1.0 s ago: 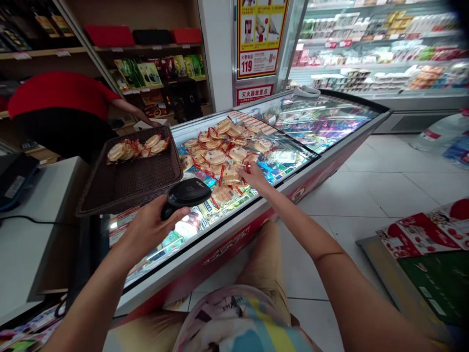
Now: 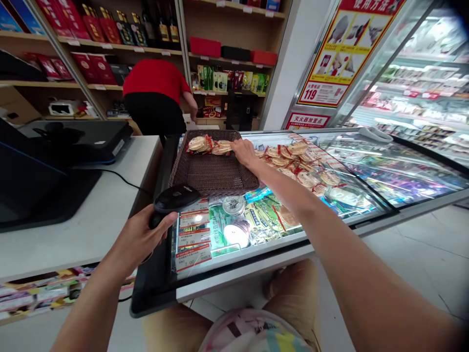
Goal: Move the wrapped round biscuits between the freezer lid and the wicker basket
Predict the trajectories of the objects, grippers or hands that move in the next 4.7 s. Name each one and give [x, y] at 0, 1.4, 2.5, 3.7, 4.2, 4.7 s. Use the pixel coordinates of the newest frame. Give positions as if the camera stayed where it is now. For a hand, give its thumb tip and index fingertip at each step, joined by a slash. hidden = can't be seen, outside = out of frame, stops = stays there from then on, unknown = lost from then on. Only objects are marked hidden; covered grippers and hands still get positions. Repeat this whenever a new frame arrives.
black handheld barcode scanner: [176, 199] hidden [203, 187] [289, 207] [246, 195] [187, 199]
wrapped round biscuit: [224, 147] [295, 173] hidden hidden hidden hidden
wrapped round biscuit: hidden [246, 144] [227, 169] [292, 211] [301, 198] hidden
wrapped round biscuit: hidden [221, 157] [221, 157] [221, 157] [221, 157] [212, 162]
right hand: [232, 148]/[228, 150] [311, 179]/[302, 177] [226, 173]/[226, 161] [308, 212]/[303, 198] [300, 159]/[302, 154] [212, 171]/[217, 154]

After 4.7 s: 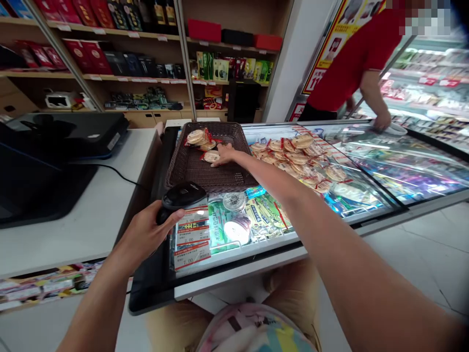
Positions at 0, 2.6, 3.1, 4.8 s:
black handheld barcode scanner: [183, 197] [160, 182] [260, 172] [166, 181]
wrapped round biscuit: [195, 137] [197, 138] [278, 172] hidden
wrapped round biscuit: hidden hidden [233, 135] [196, 138]
left hand: [185, 211]/[169, 223] [165, 192]/[151, 209] [266, 186]/[240, 195] [168, 192]/[155, 207]
right hand: [211, 165]/[217, 147] [200, 136]/[199, 136] [294, 167]/[296, 175] [201, 134]/[204, 136]

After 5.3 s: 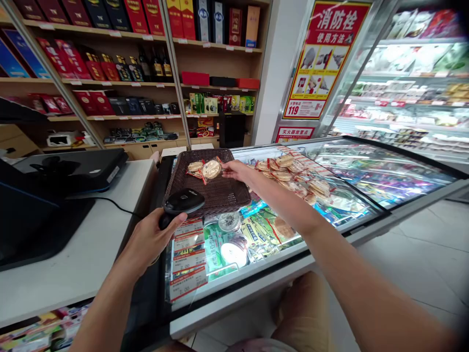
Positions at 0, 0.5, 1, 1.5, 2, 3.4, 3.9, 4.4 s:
black handheld barcode scanner: [182, 202] [262, 190] [241, 192] [169, 201] [163, 202] [222, 193] [163, 206] [181, 203]
wrapped round biscuit: [231, 176] [287, 190] [272, 200] [249, 219] stops
wrapped round biscuit: [195, 167] [195, 167] [195, 167] [195, 167] hidden [264, 194] hidden hidden
left hand: [186, 213]/[173, 226] [267, 203]/[245, 211] [247, 203]/[226, 215] [171, 211]/[159, 227] [166, 211]/[155, 226] [226, 203]/[209, 214] [165, 215]/[154, 230] [183, 214]/[170, 226]

